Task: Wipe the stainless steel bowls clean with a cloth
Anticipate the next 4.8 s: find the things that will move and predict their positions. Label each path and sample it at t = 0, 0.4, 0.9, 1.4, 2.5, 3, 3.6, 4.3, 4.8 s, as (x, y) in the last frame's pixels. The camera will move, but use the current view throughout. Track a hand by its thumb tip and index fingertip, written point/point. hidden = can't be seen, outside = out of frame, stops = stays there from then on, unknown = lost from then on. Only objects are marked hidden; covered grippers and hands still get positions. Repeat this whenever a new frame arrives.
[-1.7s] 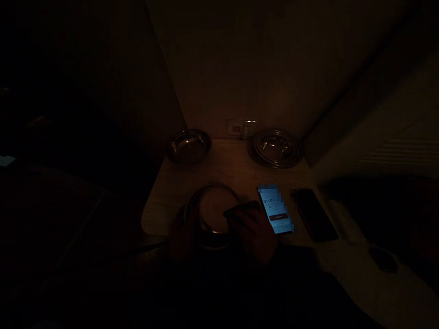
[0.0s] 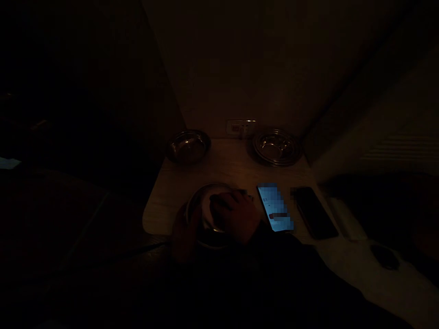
dark cloth: (222, 206) (222, 214) (234, 215) (239, 221) (233, 218) (239, 218) (242, 230) (249, 223) (245, 213)
right hand: (215, 219)/(209, 212) (216, 221)/(209, 212) (243, 213)/(231, 203) (242, 236)/(228, 225) (224, 229)/(216, 226) (243, 229)/(233, 213) (249, 219)/(240, 207) (250, 216)/(248, 214) (253, 218)/(249, 207)

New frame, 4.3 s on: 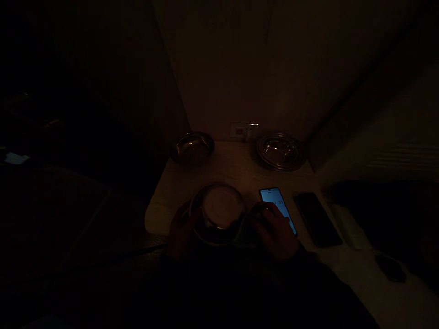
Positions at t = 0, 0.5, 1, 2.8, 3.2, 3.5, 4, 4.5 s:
dark cloth: (250, 224) (247, 213) (252, 221) (233, 217) (229, 217) (224, 213) (224, 205) (240, 215)
right hand: (252, 217)/(249, 215) (255, 219)/(251, 208) (260, 216)/(270, 193) (231, 233)/(227, 211) (226, 234)/(223, 211) (223, 232)/(221, 210) (220, 224)/(219, 203) (241, 224)/(237, 207)

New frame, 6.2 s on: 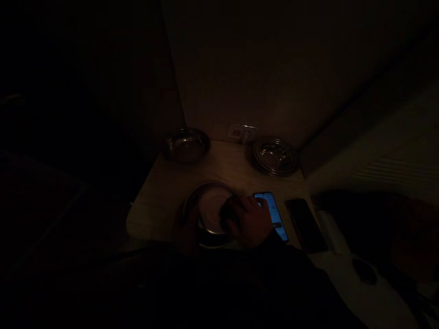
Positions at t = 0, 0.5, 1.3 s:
right hand: (226, 224)/(227, 208) (226, 228)/(227, 211) (235, 229)/(231, 212)

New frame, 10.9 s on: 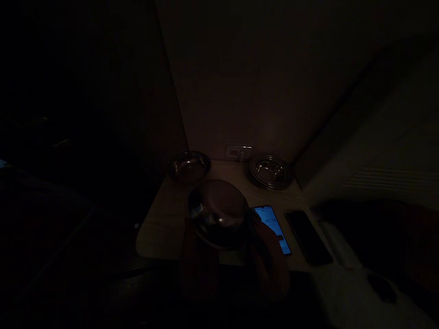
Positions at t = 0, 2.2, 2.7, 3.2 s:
stainless steel bowl: (219, 214) hidden (231, 208) (233, 213)
dark cloth: (254, 234) (235, 242) (232, 225) (234, 232)
right hand: (253, 244)/(252, 223) (227, 285)/(216, 264) (230, 266)/(219, 238) (236, 262)/(222, 235)

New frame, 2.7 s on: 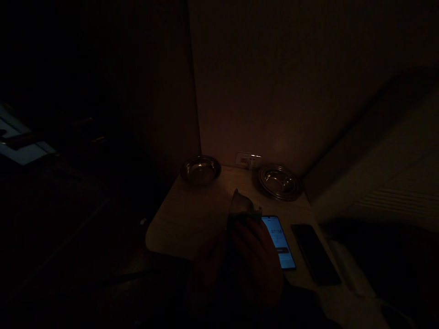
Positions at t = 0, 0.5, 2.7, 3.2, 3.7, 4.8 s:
stainless steel bowl: (240, 212) (241, 217) (225, 239) (221, 237) (229, 239) (221, 238)
dark cloth: (240, 228) (242, 235) (246, 233) (245, 233) (246, 223) (250, 218)
left hand: (218, 230)/(227, 221) (224, 250)/(223, 240) (204, 233)/(206, 227) (195, 223)/(199, 216) (199, 215)/(206, 209) (197, 211)/(203, 206)
right hand: (236, 267)/(227, 239) (242, 264)/(230, 236) (246, 236)/(238, 212) (244, 230)/(237, 206) (245, 220)/(236, 201) (255, 222)/(246, 200)

